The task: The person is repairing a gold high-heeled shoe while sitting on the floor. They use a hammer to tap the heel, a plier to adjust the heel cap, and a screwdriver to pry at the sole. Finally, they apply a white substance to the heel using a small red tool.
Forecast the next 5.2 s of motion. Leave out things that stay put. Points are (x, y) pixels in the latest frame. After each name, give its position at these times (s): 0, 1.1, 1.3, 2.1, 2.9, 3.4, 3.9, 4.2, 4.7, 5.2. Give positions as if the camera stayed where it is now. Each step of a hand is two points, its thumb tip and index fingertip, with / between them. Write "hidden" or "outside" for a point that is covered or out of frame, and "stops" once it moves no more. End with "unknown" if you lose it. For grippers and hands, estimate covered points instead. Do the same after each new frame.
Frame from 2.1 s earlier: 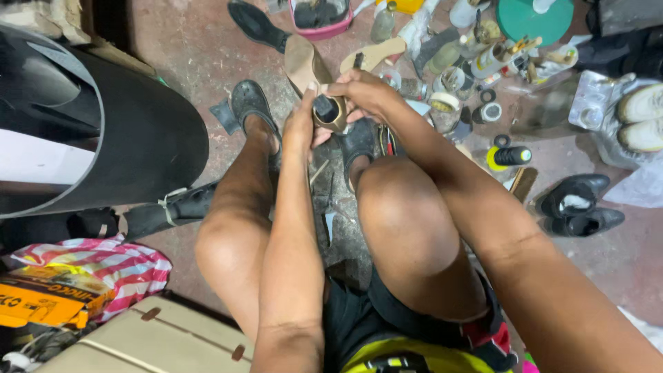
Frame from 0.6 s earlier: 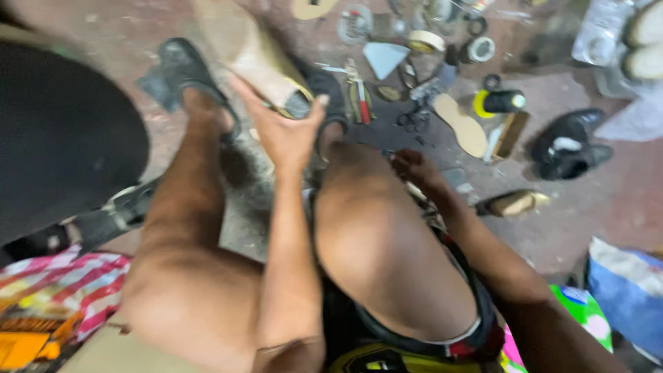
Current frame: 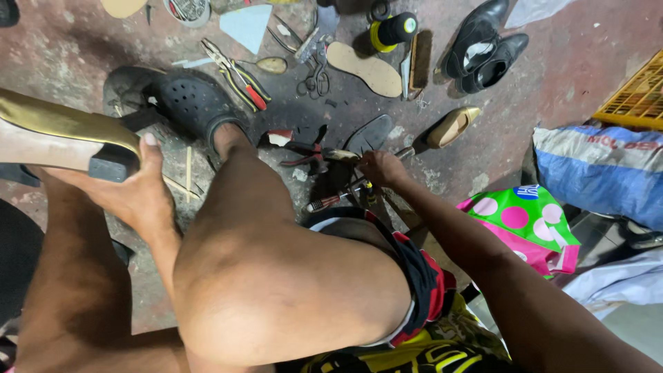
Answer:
gold high-heeled shoe: (52, 135) (82, 142) (5, 146) (12, 101) (1, 90) outside outside outside outside outside
hammer with long flat metal head: (371, 166) (379, 164) (372, 162) (344, 125) (255, 122) (233, 109) (226, 123) (233, 116) (229, 120) (228, 104)
left hand: (149, 155)/(45, 164) (151, 158)/(58, 166) (141, 145)/(53, 157) (144, 104)/(0, 141) (127, 91)/outside (134, 99)/outside (118, 98)/outside (128, 100)/outside (122, 99)/outside (127, 98)/outside
right hand: (364, 167)/(369, 164) (388, 160)/(387, 147) (380, 166)/(377, 154) (364, 154)/(362, 136) (272, 145)/(265, 129) (255, 143)/(250, 121) (245, 149)/(243, 134) (255, 143)/(249, 124) (249, 145)/(245, 127) (253, 142)/(255, 127)

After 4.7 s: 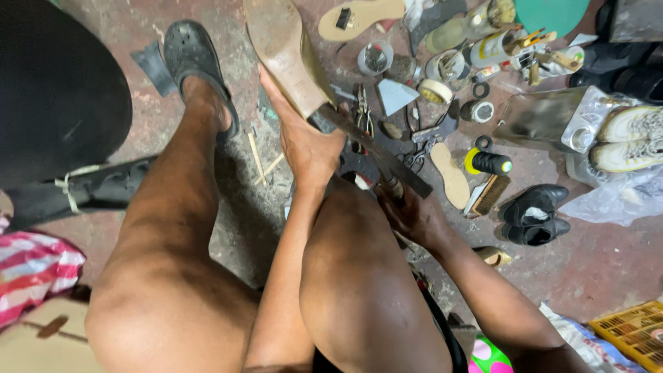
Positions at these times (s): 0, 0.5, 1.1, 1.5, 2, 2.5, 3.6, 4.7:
hammer with long flat metal head: (381, 166) (388, 155) (411, 160) (403, 149) (402, 152) (383, 200) (390, 200) (418, 131)
right hand: (381, 192)/(387, 178) (384, 191)/(392, 182) (415, 217)/(425, 188) (406, 208)/(415, 183) (399, 203)/(411, 183) (391, 209)/(398, 191) (377, 200)/(385, 201) (400, 192)/(405, 179)

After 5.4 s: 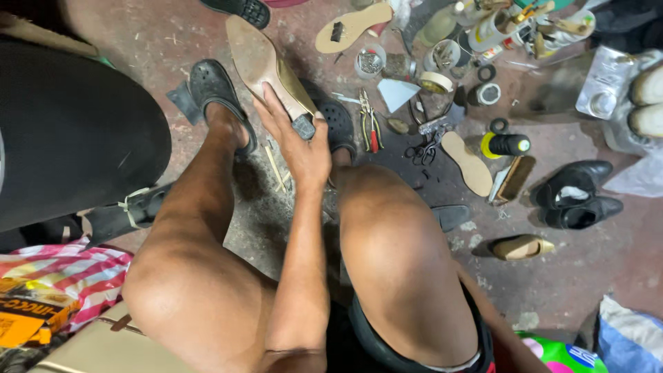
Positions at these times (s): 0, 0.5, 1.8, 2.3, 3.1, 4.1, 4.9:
gold high-heeled shoe: (269, 75) (226, 47) (437, 245) (443, 236) (420, 219) (430, 204) (443, 193)
left hand: (317, 119)/(260, 88) (217, 61)/(166, 27) outside/(455, 366) outside/(437, 344) (380, 372)/(416, 320) (409, 336)/(418, 316) (391, 296)/(386, 265)
right hand: (427, 213)/(428, 216) (418, 221)/(424, 218) (489, 327)/(442, 239) (471, 324)/(445, 237) (451, 291)/(420, 221) (459, 271)/(426, 201) (445, 270)/(449, 220)

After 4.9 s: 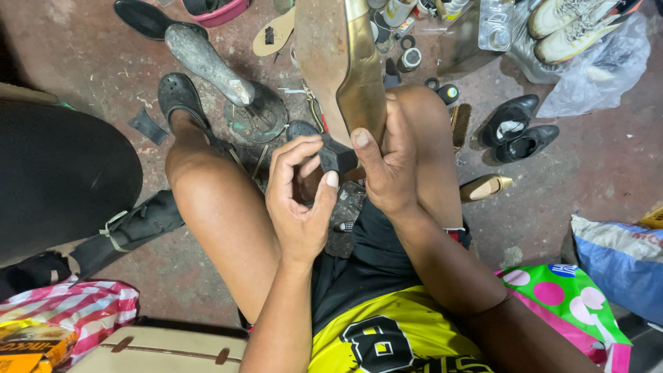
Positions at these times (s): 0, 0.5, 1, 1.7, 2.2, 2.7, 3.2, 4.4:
gold high-heeled shoe: (340, 73) (337, 81) (332, 116) (310, 134) (294, 145) (301, 132) (281, 158) (347, 80)
left hand: (330, 173)/(319, 148) (335, 171)/(322, 148) (335, 173)/(320, 157) (322, 180)/(318, 154) (326, 177)/(319, 153) (316, 171)/(320, 150) (316, 176)/(314, 160) (351, 183)/(322, 144)
right hand: (360, 133)/(360, 105) (359, 151)/(372, 108) (359, 169)/(367, 136) (349, 172)/(359, 146) (347, 171)/(349, 145) (352, 164)/(352, 140) (345, 171)/(345, 150) (379, 120)/(346, 108)

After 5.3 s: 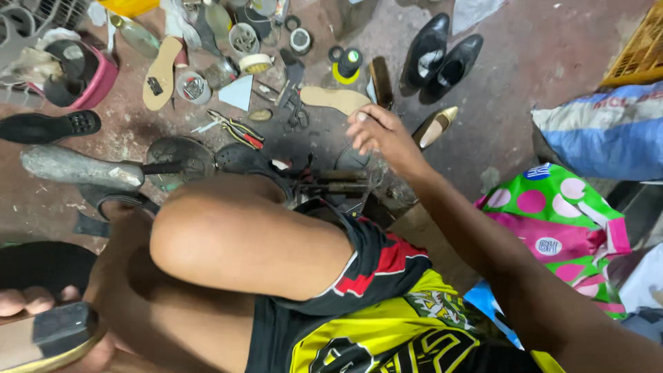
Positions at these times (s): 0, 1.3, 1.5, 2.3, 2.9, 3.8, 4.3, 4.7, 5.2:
gold high-heeled shoe: (36, 340) outside (17, 251) (61, 227) (68, 208) (69, 212) (70, 208) (65, 203) (79, 198)
red sanding block with white patch: (281, 165) (285, 143) (289, 159) (234, 218) (212, 205) (224, 195) (214, 210) (215, 199) (219, 212)
left hand: outside/(17, 309) (14, 287)/(51, 219) (27, 285)/(75, 215) (100, 249)/(112, 228) (117, 230)/(115, 221) (95, 229)/(124, 212) (92, 221)/(114, 211) (94, 220)/(110, 209) (110, 213)/(118, 208)
right hand: (357, 129)/(349, 131) (287, 145)/(286, 147) (291, 155)/(282, 156) (224, 211)/(225, 203) (193, 208)/(186, 196) (201, 213)/(196, 169) (194, 218)/(191, 199) (196, 208)/(193, 191) (196, 220)/(190, 202)

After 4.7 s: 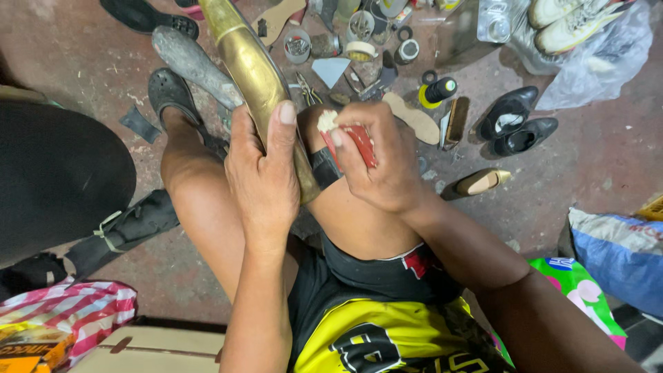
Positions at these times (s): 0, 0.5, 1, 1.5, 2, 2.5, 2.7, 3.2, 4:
gold high-heeled shoe: (259, 83) (271, 84) (277, 89) (275, 87) (290, 90) (283, 227) (334, 274) (314, 257) (382, 267)
red sanding block with white patch: (349, 141) (352, 153) (360, 158) (356, 140) (365, 157) (383, 161) (383, 184) (368, 185) (375, 175)
left hand: (284, 107)/(275, 108) (297, 107)/(282, 109) (312, 113)/(288, 107) (309, 114)/(287, 102) (328, 131)/(289, 102) (360, 228)/(306, 167) (333, 211)/(311, 192) (328, 207)/(308, 181) (347, 217)/(353, 219)
right hand: (339, 140)/(351, 122) (339, 149)/(351, 129) (345, 143)/(353, 124) (344, 140)/(355, 120) (347, 142)/(359, 123) (379, 162)/(380, 137) (374, 186)/(376, 160) (345, 177)/(352, 153) (368, 182)/(372, 161)

